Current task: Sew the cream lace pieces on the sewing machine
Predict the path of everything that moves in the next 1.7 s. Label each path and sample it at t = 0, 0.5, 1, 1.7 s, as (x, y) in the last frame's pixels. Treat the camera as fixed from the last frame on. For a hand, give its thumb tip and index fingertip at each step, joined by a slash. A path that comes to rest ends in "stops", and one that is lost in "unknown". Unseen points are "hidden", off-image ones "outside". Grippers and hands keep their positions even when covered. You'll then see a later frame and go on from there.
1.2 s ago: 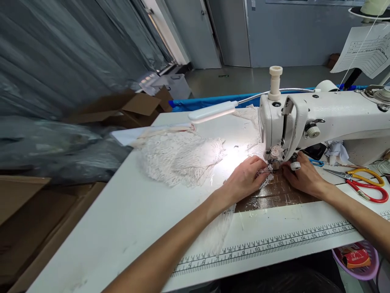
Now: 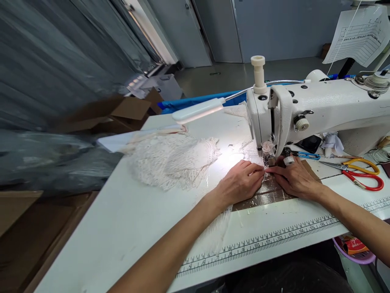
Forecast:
right hand: (274, 174)/(266, 171) (286, 162)/(278, 165) (277, 173)/(268, 171) (276, 177)/(266, 174)

